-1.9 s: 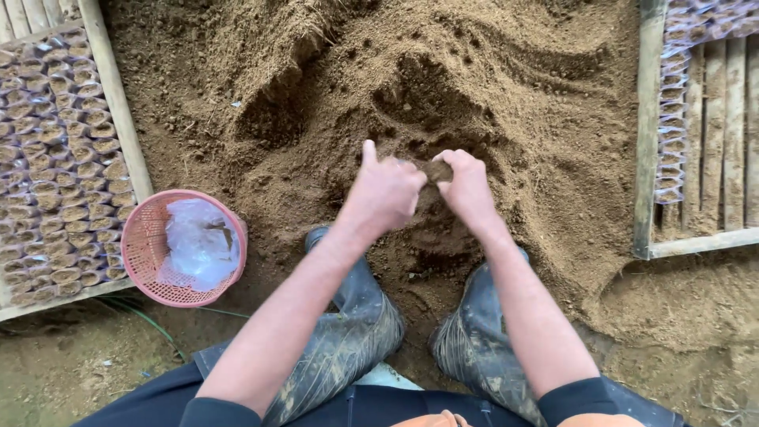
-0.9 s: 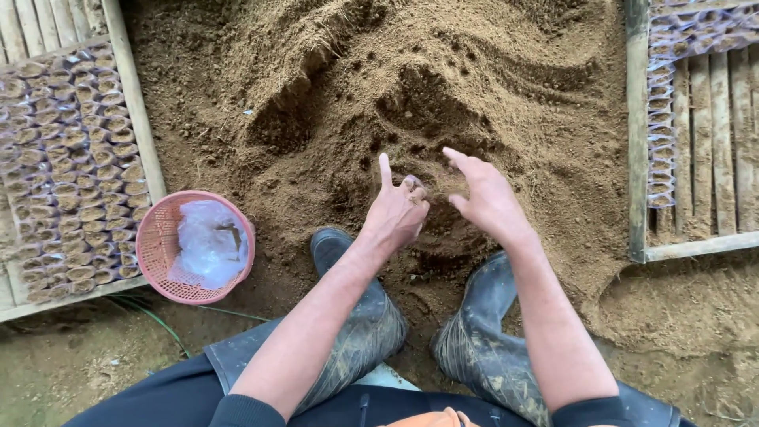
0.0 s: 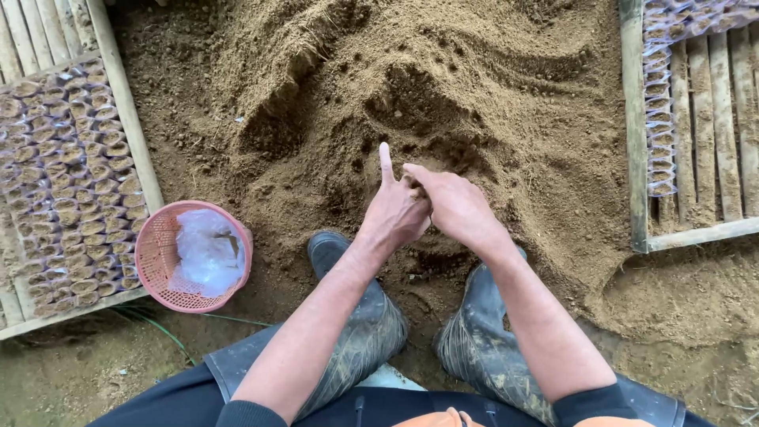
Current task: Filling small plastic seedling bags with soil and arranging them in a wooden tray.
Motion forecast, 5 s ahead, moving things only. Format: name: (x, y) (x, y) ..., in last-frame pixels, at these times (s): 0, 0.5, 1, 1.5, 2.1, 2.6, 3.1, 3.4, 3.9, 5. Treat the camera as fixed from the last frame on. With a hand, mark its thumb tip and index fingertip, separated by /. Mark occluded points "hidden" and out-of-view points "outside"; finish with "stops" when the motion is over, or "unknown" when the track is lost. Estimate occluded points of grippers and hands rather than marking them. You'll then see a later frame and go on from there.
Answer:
small plastic seedling bag: (412, 185) (397, 175) (405, 180) (398, 175) (403, 176) stops
left hand: (424, 206)/(421, 199) (405, 205)/(399, 194) (413, 196)/(408, 196) (406, 204)/(400, 197) (410, 194)/(409, 188) (410, 202)/(406, 197) (416, 202)/(411, 192) (416, 203)/(411, 194) (416, 205)/(410, 195) (416, 206)/(406, 200)
right hand: (442, 209)/(406, 175) (415, 210)/(414, 159) (425, 203)/(400, 165) (420, 221)/(422, 163) (420, 194)/(395, 167) (368, 129)/(359, 96) (425, 141)/(420, 128) (444, 142)/(430, 136) (447, 131)/(449, 138) (430, 153)/(446, 159)

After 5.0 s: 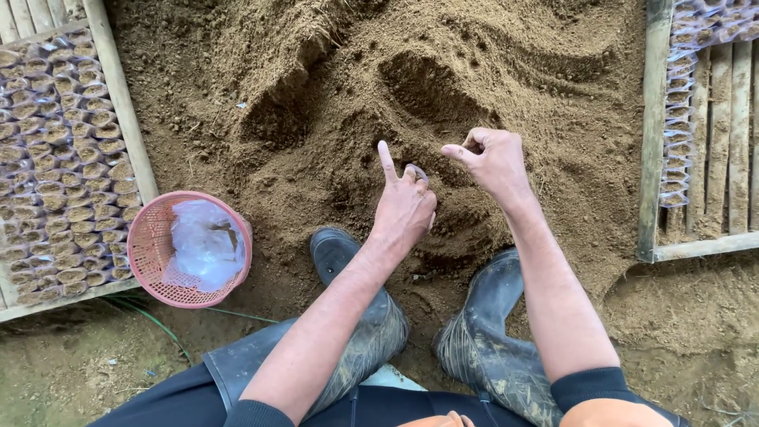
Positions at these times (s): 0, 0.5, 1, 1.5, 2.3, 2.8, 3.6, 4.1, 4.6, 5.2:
left hand: (426, 206)/(416, 199) (426, 205)/(416, 199) (426, 205)/(419, 197) (428, 205)/(421, 195) (427, 192)/(423, 190) stops
right hand: (444, 151)/(461, 158) (468, 133)/(458, 133) (475, 125)/(470, 126) (447, 158)/(437, 132) (444, 185)/(417, 161) (443, 196)/(433, 157) (455, 188)/(432, 147) (436, 188)/(418, 158) (443, 209)/(441, 163) (448, 204)/(416, 162)

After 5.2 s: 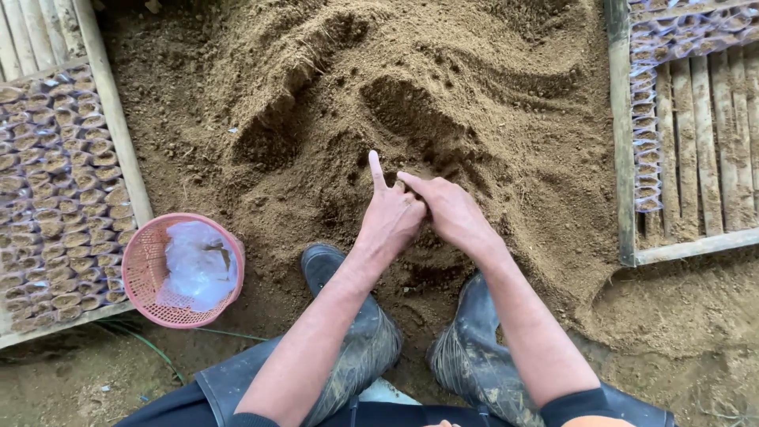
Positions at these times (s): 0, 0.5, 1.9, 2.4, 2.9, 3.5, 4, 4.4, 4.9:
small plastic seedling bag: (406, 190) (425, 178) (427, 176) (425, 177) (432, 178) (432, 176) (418, 176) stops
left hand: (411, 207)/(413, 205) (389, 163)/(396, 176) (403, 157)/(441, 172) (405, 153)/(437, 168) (408, 153)/(448, 173) (393, 154)/(449, 168) (387, 153)/(432, 171) (392, 153)/(434, 172) (393, 156)/(430, 169)
right hand: (432, 215)/(400, 175) (436, 189)/(433, 168) (449, 203)/(427, 182) (456, 195)/(428, 182) (463, 200)/(430, 178) (471, 191)/(436, 171) (455, 193)/(426, 165) (453, 194)/(423, 169) (447, 197)/(418, 183)

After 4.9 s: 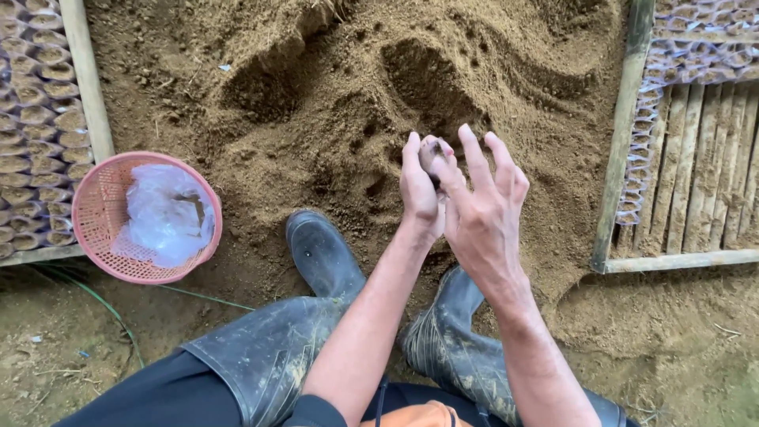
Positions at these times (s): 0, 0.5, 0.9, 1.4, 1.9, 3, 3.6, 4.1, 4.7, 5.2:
small plastic seedling bag: (431, 159) (434, 161) (433, 162) (437, 165) (445, 163) (456, 172) (457, 177) (468, 180) (465, 177) (461, 178)
left hand: (410, 132)/(447, 153) (415, 130)/(451, 150) (415, 132)/(454, 157) (412, 132)/(456, 159) (418, 129)/(467, 156) (433, 138)/(471, 164) (428, 151)/(456, 164) (440, 146)/(477, 166) (441, 142)/(479, 165) (439, 145)/(470, 171)
right hand: (464, 186)/(438, 165) (470, 185)/(443, 167) (467, 182)/(441, 158) (466, 175)/(439, 159) (481, 167)/(449, 148) (500, 180)/(469, 169) (499, 199)/(448, 183) (508, 201)/(472, 176) (504, 196)/(473, 162) (490, 200)/(458, 170)

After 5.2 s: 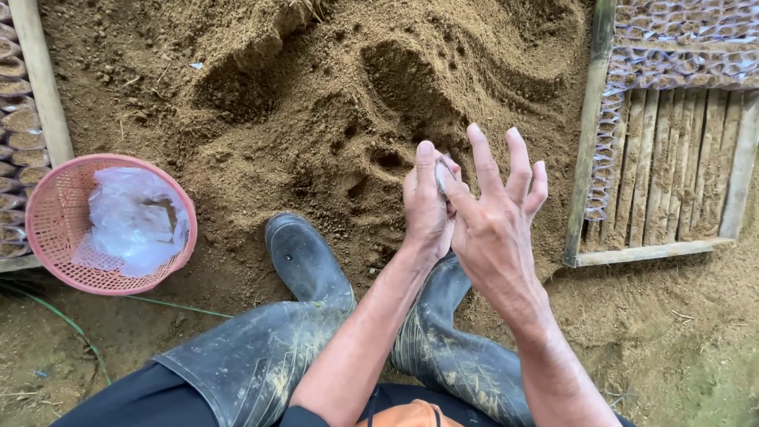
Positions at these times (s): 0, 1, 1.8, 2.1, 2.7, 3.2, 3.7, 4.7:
small plastic seedling bag: (444, 178) (457, 179) (445, 176) (457, 180) (497, 173) (492, 170) (446, 182) (444, 185)
left hand: (422, 145)/(452, 171) (427, 152)/(471, 174) (426, 147)/(457, 173) (432, 148)/(459, 178) (496, 196)/(501, 170) (482, 164)/(501, 157) (419, 144)/(458, 174) (428, 149)/(458, 180)
right hand: (472, 199)/(441, 170) (481, 209)/(457, 167) (465, 191)/(442, 167) (480, 214)/(461, 185) (535, 185)/(525, 184) (518, 189)/(511, 186) (478, 205)/(456, 175) (479, 209)/(447, 179)

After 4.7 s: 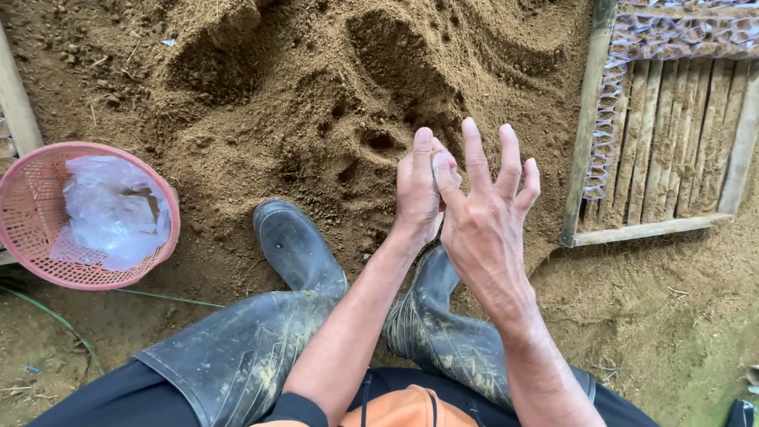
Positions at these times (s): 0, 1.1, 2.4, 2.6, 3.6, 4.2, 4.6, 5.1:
small plastic seedling bag: (438, 168) (443, 169) (455, 172) (454, 175) (464, 174) (459, 173) (464, 175) (465, 176)
left hand: (420, 131)/(452, 163) (419, 131)/(448, 173) (434, 132)/(467, 167) (436, 133)/(461, 170) (443, 138)/(468, 177) (433, 139)/(466, 176) (428, 135)/(474, 168) (435, 137)/(476, 174)
right hand: (474, 193)/(440, 162) (474, 187)/(450, 147) (476, 192)/(456, 152) (474, 188)/(454, 160) (488, 192)/(464, 159) (490, 189)/(465, 154) (509, 196)/(477, 177) (496, 201)/(464, 182)

